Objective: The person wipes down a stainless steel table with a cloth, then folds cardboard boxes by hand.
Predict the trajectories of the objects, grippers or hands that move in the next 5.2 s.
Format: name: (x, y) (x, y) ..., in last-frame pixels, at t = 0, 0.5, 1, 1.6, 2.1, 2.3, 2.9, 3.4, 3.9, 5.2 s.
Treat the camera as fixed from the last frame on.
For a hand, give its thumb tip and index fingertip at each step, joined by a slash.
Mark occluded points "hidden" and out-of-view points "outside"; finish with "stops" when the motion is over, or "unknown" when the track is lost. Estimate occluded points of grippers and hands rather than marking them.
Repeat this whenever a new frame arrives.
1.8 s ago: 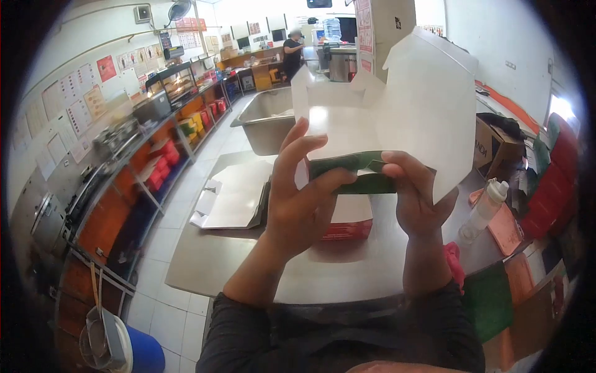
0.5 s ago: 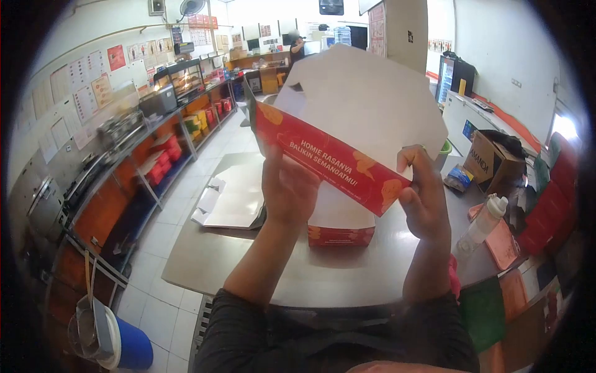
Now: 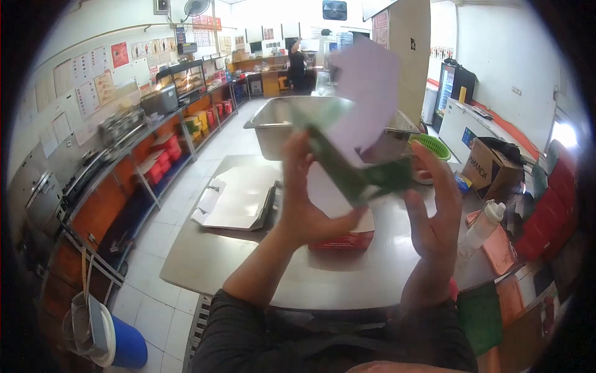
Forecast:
red and green cardboard food box: (354, 149) (396, 206) (400, 219) (389, 194) (340, 156) (350, 179) (374, 160) (366, 156) (373, 152) (351, 137)
left hand: (355, 205)/(293, 129) (368, 264)/(385, 179) (372, 257)/(401, 214) (389, 239)/(396, 192) (352, 211)/(335, 146) (359, 225)/(354, 175) (373, 215)/(371, 176) (359, 209)/(364, 167) (359, 210)/(367, 175) (349, 193)/(334, 166)
right hand: (393, 196)/(408, 155) (406, 174)/(400, 165) (420, 163)/(420, 166) (441, 185)/(384, 156) (429, 235)/(382, 180) (390, 193)/(378, 185) (382, 194)/(380, 187) (386, 205)/(380, 198) (382, 214)/(373, 197) (375, 185)/(385, 185)

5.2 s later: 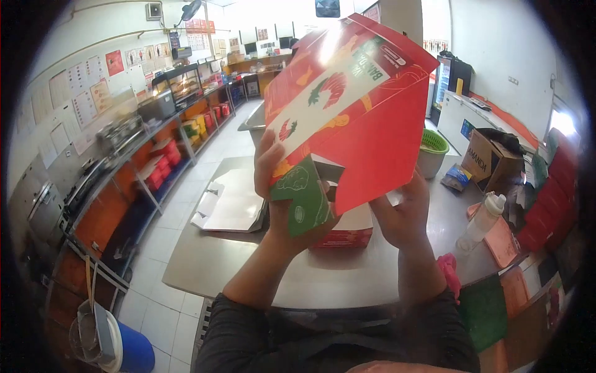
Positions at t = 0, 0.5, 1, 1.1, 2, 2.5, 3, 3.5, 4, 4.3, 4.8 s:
red and green cardboard food box: (340, 135) (353, 148) (366, 153) (367, 158) (370, 202) (360, 216) (365, 202) (368, 172) (382, 174) (389, 189) (342, 198)
stack of nested red and green boxes: (345, 231) (345, 231) (345, 231) (345, 231) (345, 231) (345, 231) (345, 231) (345, 231) (345, 231) (345, 231) (323, 233)
left hand: (341, 191)/(323, 165) (337, 192)/(325, 169) (356, 197)/(353, 165) (356, 204)/(356, 166) (350, 247)/(370, 221) (333, 276)/(358, 242) (348, 252)/(362, 230) (357, 221)/(364, 213) (369, 222)/(354, 171) (313, 216)/(306, 198) (321, 230)/(317, 214)
right hand: (367, 183)/(377, 183) (363, 198)/(355, 185) (354, 211)/(345, 193) (349, 219)/(348, 183) (409, 180)/(394, 184) (384, 214)/(395, 216) (374, 205)/(390, 217) (377, 195)/(373, 168) (392, 156)/(387, 154) (405, 160)/(397, 158) (334, 199)/(340, 191)

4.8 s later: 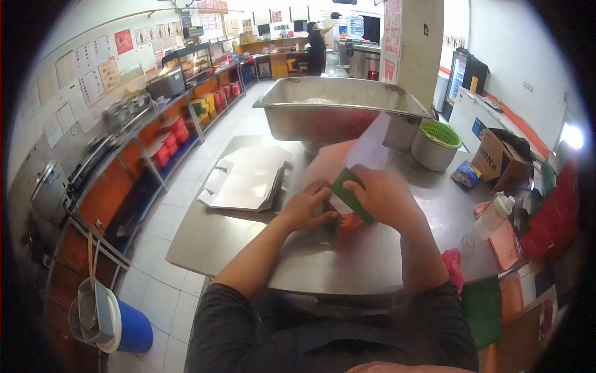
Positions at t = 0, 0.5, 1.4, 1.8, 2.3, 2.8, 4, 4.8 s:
red and green cardboard food box: (359, 182) (358, 176) (356, 181) (361, 180) (363, 184) (378, 186) (401, 156) (425, 181)
stack of nested red and green boxes: (343, 214) (327, 224) (317, 229) (316, 232) (325, 232) (328, 229) (327, 215) (321, 216)
left hand: (333, 213)/(329, 197) (341, 220)/(342, 205) (337, 220)/(342, 208) (337, 219)/(340, 204) (336, 220)/(342, 205) (340, 233)/(338, 202) (341, 234)/(336, 199) (340, 233)/(331, 186)
right hand: (351, 182)/(357, 174) (343, 185)/(349, 182) (341, 184)/(349, 179) (346, 191)/(353, 188) (352, 190)/(356, 186) (396, 170)/(399, 168) (401, 171)/(401, 171) (430, 156)/(416, 151)

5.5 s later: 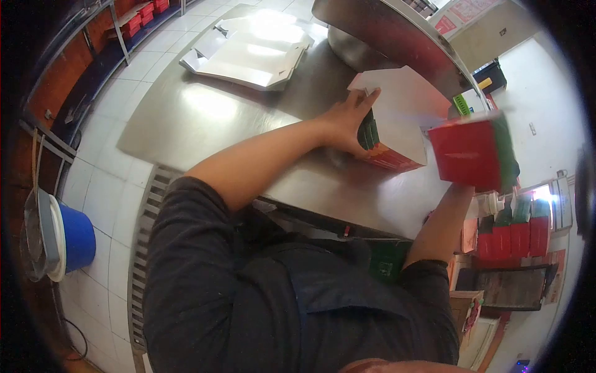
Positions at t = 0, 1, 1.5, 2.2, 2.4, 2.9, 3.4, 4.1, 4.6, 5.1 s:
red and green cardboard food box: (470, 149) (412, 117) (433, 114) (462, 134) (465, 138) (426, 117) (408, 111) (409, 110) (409, 109) (415, 108)
stack of nested red and green boxes: (393, 138) (388, 154) (387, 144) (391, 141) (392, 141) (384, 147) (380, 148) (372, 142) (372, 137) (375, 138)
left hand: (368, 156)/(374, 91) (363, 155)/(373, 112) (366, 157)/(376, 116) (368, 155)/(379, 96) (368, 156)/(379, 96) (366, 159)/(379, 105) (366, 157)/(379, 114) (367, 158)/(379, 116) (368, 154)/(383, 115) (370, 154)/(384, 118)
right hand: (472, 138)/(460, 125) (429, 115)/(436, 118) (429, 108)/(417, 101) (494, 130)/(481, 109) (496, 132)/(484, 112) (421, 111)/(411, 109) (400, 112)/(404, 114) (388, 115)/(398, 107) (391, 116)/(399, 106) (399, 116)/(405, 104)

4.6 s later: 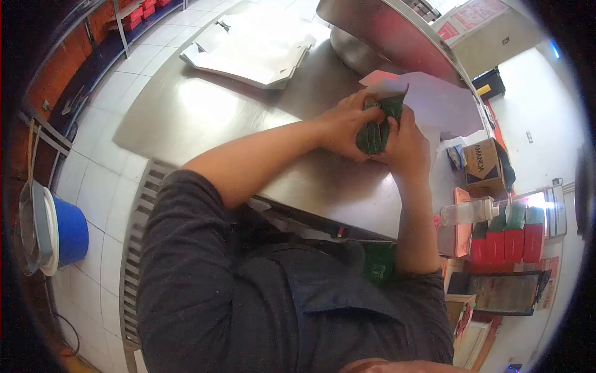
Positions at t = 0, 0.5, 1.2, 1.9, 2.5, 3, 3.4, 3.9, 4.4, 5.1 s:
red and green cardboard food box: (412, 114) (417, 113) (417, 115) (416, 118) (411, 116) (413, 124) (405, 128) (398, 125) stops
stack of nested red and green boxes: (372, 140) (376, 142) (374, 140) (372, 140) (377, 144) (380, 152) (389, 162) stops
left hand: (367, 157)/(385, 119) (370, 157)/(386, 121) (371, 154)/(389, 123) (370, 151)/(384, 125) (372, 152)/(382, 115) (370, 160)/(379, 118) (363, 161)/(378, 111) (360, 159)/(379, 105) (358, 161)/(380, 110) (359, 158)/(376, 109)
right hand: (393, 120)/(401, 110) (401, 121)/(407, 109) (399, 117)/(405, 105) (392, 125)/(400, 121) (393, 106)/(399, 109) (380, 100)/(377, 103) (436, 125)/(441, 129) (427, 130)/(427, 130) (423, 132)/(424, 135) (436, 140)/(424, 138)

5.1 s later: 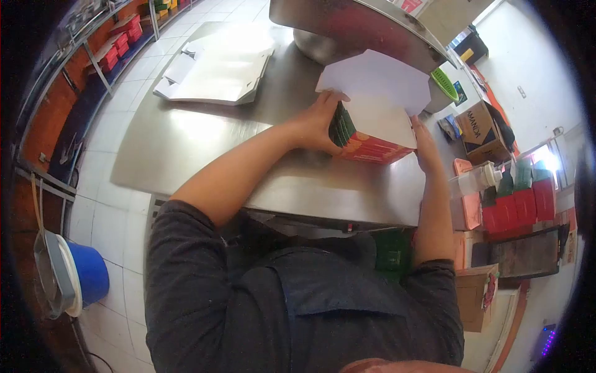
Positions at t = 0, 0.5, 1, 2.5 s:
red and green cardboard food box: (375, 110) (367, 101) (360, 96) (371, 103)
stack of nested red and green boxes: (368, 149) (361, 135) (356, 124) (368, 129)
left hand: (339, 151)/(346, 99) (337, 136)/(339, 89) (340, 107)/(323, 88) (347, 142)/(360, 112)
right hand: (417, 115)/(405, 116) (409, 116)/(396, 112) (390, 132)/(388, 115) (384, 139)/(391, 131)

